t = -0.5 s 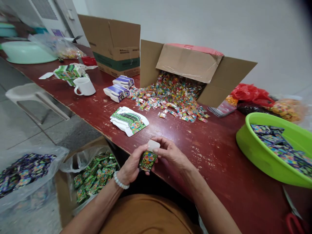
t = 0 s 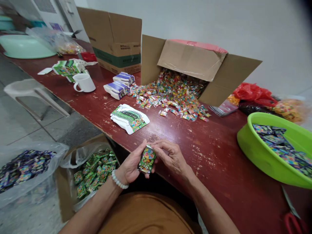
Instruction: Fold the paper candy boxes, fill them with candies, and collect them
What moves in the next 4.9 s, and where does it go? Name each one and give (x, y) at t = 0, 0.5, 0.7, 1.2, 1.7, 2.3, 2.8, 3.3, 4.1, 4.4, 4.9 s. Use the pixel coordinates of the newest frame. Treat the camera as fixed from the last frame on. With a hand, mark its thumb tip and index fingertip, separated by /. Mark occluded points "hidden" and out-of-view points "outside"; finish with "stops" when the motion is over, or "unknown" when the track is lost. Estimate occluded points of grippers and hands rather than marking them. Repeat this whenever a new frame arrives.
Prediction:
green printed paper candy box: (136, 124) (136, 124) (136, 124) (136, 124) (136, 124) (135, 123) (153, 150) (140, 161) (147, 164) (144, 161) (146, 164)
left hand: (148, 140)/(159, 144) (148, 140)/(157, 141) (148, 141)/(157, 143) (146, 140)/(153, 142) (109, 141)/(101, 130) (137, 128)/(133, 123) (152, 149)/(148, 147) (150, 168)/(154, 168) (153, 177)/(162, 165) (156, 172)/(157, 170) (156, 169)/(158, 174)
right hand: (154, 150)/(151, 152) (151, 147)/(153, 149) (150, 147)/(152, 150) (148, 166)/(144, 143) (143, 159)/(144, 143) (146, 159)/(143, 149) (160, 143)/(163, 136) (144, 152)/(148, 135) (148, 158)/(150, 137) (148, 160)/(148, 139) (159, 157)/(153, 147)

